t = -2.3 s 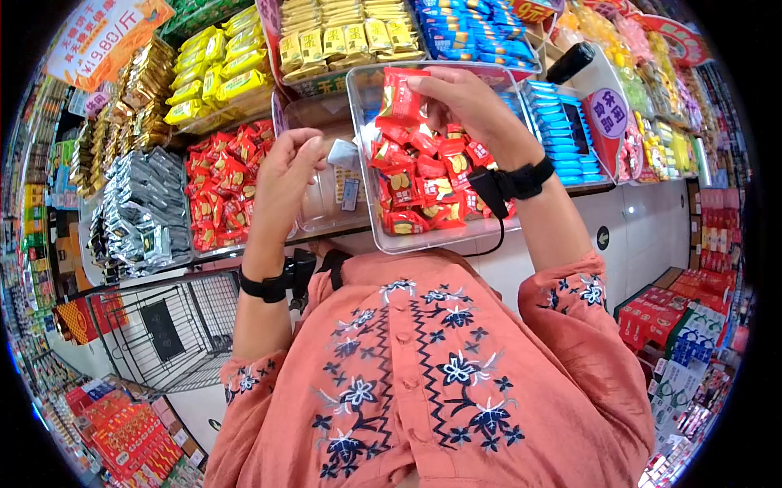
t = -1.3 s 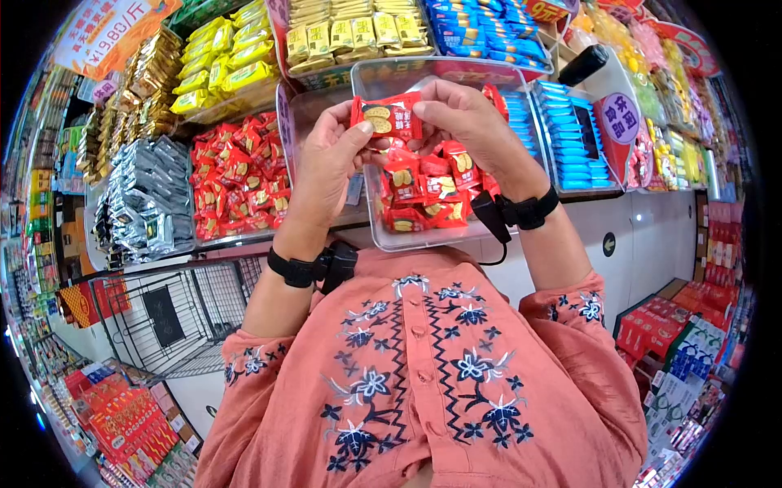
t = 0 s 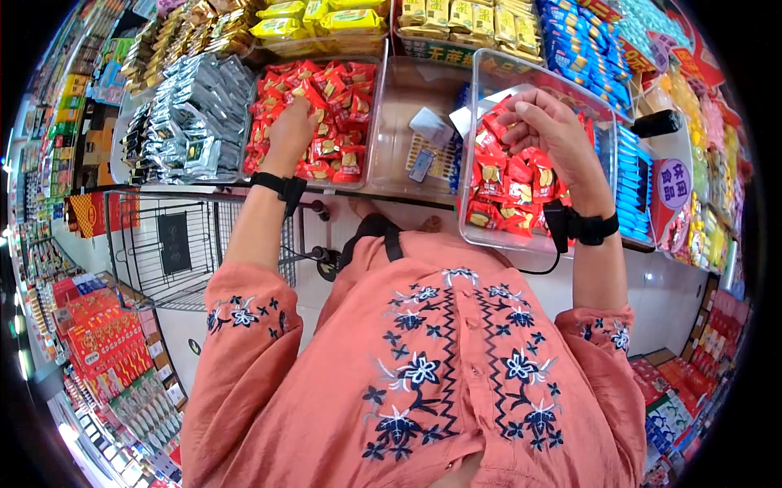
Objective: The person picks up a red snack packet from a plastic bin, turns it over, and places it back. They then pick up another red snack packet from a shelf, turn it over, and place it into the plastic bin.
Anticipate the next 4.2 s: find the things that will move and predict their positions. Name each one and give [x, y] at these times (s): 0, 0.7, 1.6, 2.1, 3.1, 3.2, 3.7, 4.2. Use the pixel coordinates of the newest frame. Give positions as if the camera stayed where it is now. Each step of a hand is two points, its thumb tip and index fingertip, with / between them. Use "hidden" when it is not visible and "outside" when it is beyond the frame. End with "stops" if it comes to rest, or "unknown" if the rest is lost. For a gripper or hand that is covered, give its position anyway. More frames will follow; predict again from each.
red snack packet: hidden [513, 118] [506, 119] [540, 125] [516, 126] [514, 127] [461, 119] [451, 123]
left hand: [316, 115]/[304, 109] [316, 108]/[309, 107] [375, 110]/[361, 102] [444, 119]/[445, 115] [508, 120]/[518, 117] [499, 116]/[511, 113] [457, 117]/[463, 109] [446, 115]/[447, 96]
right hand: [522, 102]/[510, 107] [546, 104]/[535, 108] [512, 143]/[521, 129] [559, 126]/[555, 122] [553, 147]/[546, 138] [553, 131]/[542, 117] [485, 102]/[481, 109] [461, 97]/[465, 106]

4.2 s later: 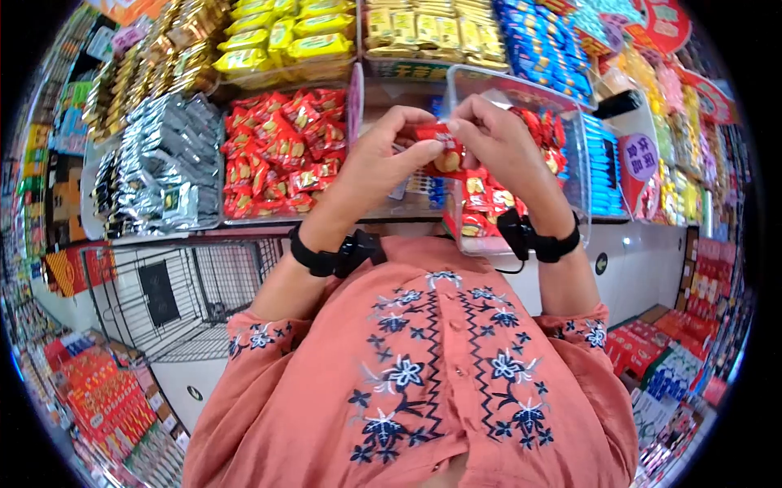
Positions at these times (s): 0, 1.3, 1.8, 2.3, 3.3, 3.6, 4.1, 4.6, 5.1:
red snack packet: [442, 149] [248, 170] [243, 159] hidden hidden hidden hidden hidden hidden
red snack packet: hidden hidden hidden hidden hidden [485, 128] [492, 122] [451, 99] [457, 118]
left hand: [439, 144]/[435, 122] [264, 185]/[251, 181] [262, 171]/[252, 164] [264, 158]/[250, 152] [424, 132]/[417, 126] [422, 138]/[416, 132] [451, 119]/[451, 121] [447, 109]/[439, 95] [417, 108]/[420, 108]
right hand: [452, 124]/[455, 131] [409, 123]/[406, 124] [417, 125]/[414, 128] [497, 85]/[490, 84] [535, 129]/[545, 133] [501, 143]/[496, 133] [511, 119]/[494, 92] [481, 111]/[475, 106] [472, 119]/[461, 87]

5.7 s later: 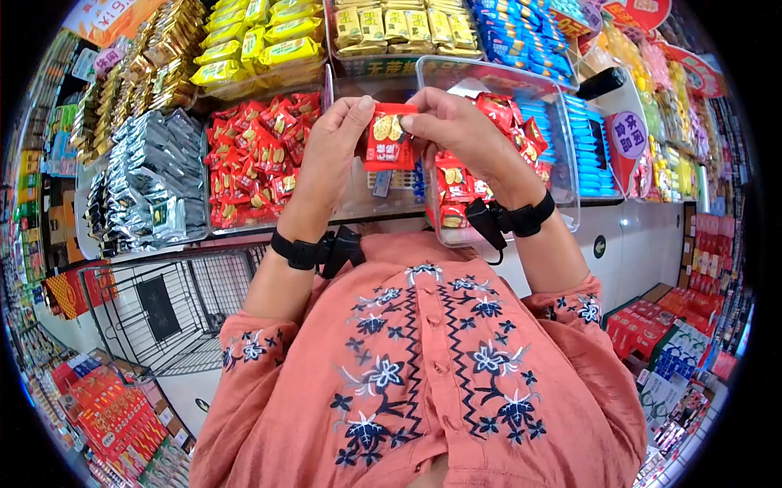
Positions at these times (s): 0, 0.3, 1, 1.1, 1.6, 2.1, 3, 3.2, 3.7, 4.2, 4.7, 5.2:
red snack packet: [390, 135] [382, 132] [277, 148] [277, 144] hidden hidden hidden hidden hidden hidden hidden hidden
red snack packet: hidden hidden hidden hidden hidden [447, 116] [473, 113] [457, 120] [427, 128] [313, 120] [285, 141] [285, 125]
left hand: [365, 98]/[378, 107] [382, 134]/[383, 134] [290, 154]/[275, 153] [291, 151]/[277, 148] [290, 152]/[280, 144] [326, 128]/[315, 127] [391, 117]/[393, 122] [413, 114]/[420, 119] [400, 126]/[401, 124] [313, 129]/[305, 126] [294, 154]/[276, 149] [301, 146]/[286, 146]
right hand: [404, 119]/[403, 120] [400, 123]/[402, 124] [432, 104]/[423, 106] [437, 104]/[428, 106] [484, 96]/[481, 92] [454, 123]/[455, 111] [498, 102]/[499, 112] [484, 105]/[480, 113] [449, 112]/[450, 118] [437, 103]/[433, 109] [448, 103]/[441, 110] [476, 98]/[471, 106]

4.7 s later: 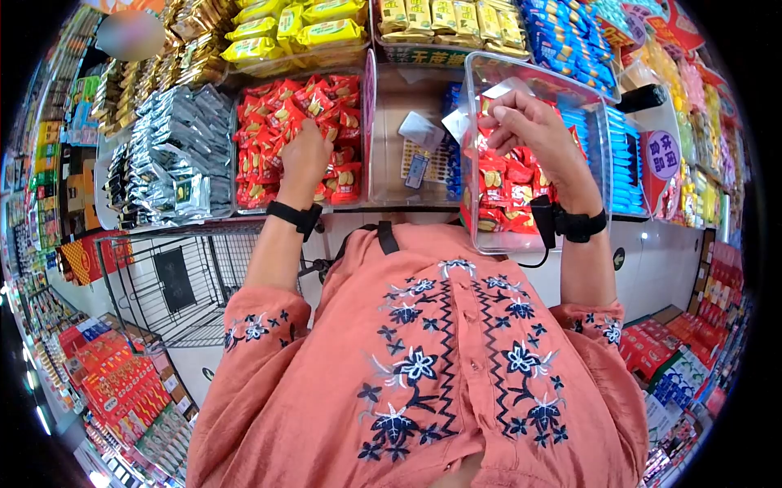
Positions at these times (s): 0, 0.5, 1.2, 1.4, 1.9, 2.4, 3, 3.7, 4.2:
red snack packet: [320, 124] [321, 108] hidden hidden hidden hidden hidden hidden hidden
red snack packet: hidden hidden [492, 114] [490, 112] [517, 104] [491, 112] [460, 118] [329, 134] [338, 121]
left hand: [328, 138]/[310, 132] [337, 131]/[321, 130] [392, 115]/[386, 111] [398, 126]/[391, 122] [411, 110]/[413, 112] [459, 113]/[462, 114] [441, 120]/[442, 118] [334, 141]/[322, 137] [340, 138]/[340, 132]
right hand: [499, 107]/[490, 113] [527, 106]/[520, 112] [496, 130]/[493, 99] [496, 126]/[494, 102] [539, 106]/[527, 118] [517, 113]/[498, 122] [481, 117]/[472, 125] [477, 124]/[470, 128] [504, 119]/[492, 124]

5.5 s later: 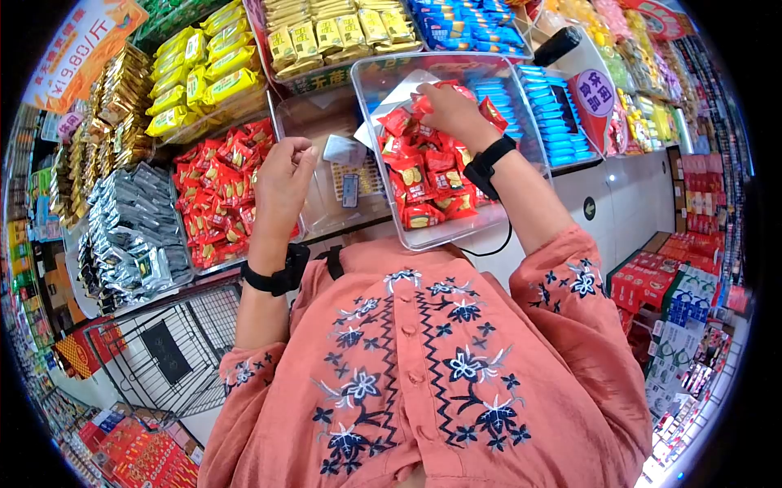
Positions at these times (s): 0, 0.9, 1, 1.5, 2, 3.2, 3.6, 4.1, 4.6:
red snack packet: [424, 107] [358, 126] [339, 132] [249, 178] [216, 223] hidden hidden hidden hidden
red snack packet: hidden hidden hidden hidden hidden [431, 151] [461, 131] [449, 143] [290, 188]
left hand: [312, 153]/[307, 148] [358, 139]/[356, 121] [345, 142]/[343, 122] [249, 190]/[255, 186] [227, 226]/[214, 227] [368, 137]/[366, 134] [422, 141]/[415, 136] [421, 133]/[419, 128] [250, 194]/[266, 183]
right hand: [424, 115]/[421, 92] [373, 104]/[358, 133] [347, 124]/[340, 139] [264, 184]/[270, 173] [279, 163]/[283, 156] [441, 162]/[433, 153] [473, 137]/[462, 132] [494, 135]/[470, 116] [321, 179]/[322, 188]

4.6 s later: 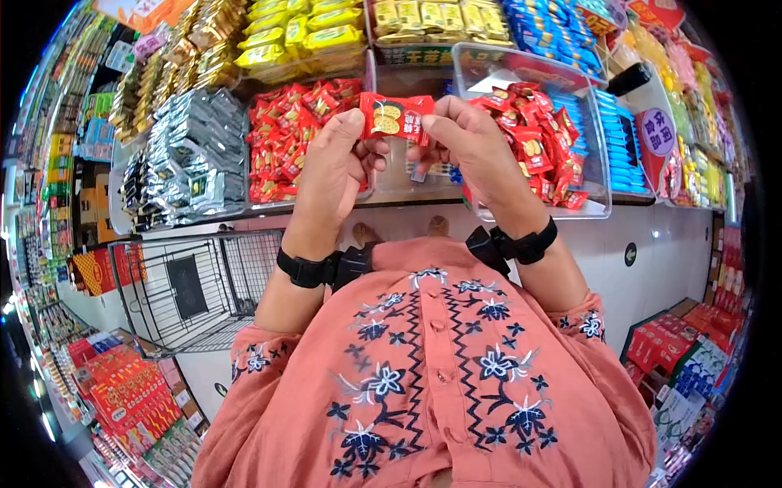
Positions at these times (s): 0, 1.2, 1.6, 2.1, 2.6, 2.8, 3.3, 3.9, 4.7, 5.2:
red snack packet: [396, 118] [287, 151] hidden hidden hidden hidden hidden hidden hidden hidden
red snack packet: hidden hidden hidden [483, 135] [501, 139] [522, 125] [478, 118] [325, 142] [320, 158] hidden
left hand: [356, 113]/[371, 111] [304, 166]/[297, 159] [317, 138]/[309, 133] [413, 102]/[413, 105] [437, 113]/[442, 117] [479, 117]/[480, 119] [446, 124]/[448, 120] [302, 148]/[304, 140] [311, 165]/[308, 150] [312, 150]/[307, 138]
right hand: [429, 116]/[426, 126] [370, 153]/[364, 155] [517, 100]/[507, 97] [493, 152]/[490, 134] [513, 133]/[518, 135] [541, 117]/[539, 121] [505, 115]/[497, 112] [349, 141]/[352, 137] [332, 156]/[331, 150] [321, 155]/[320, 141]

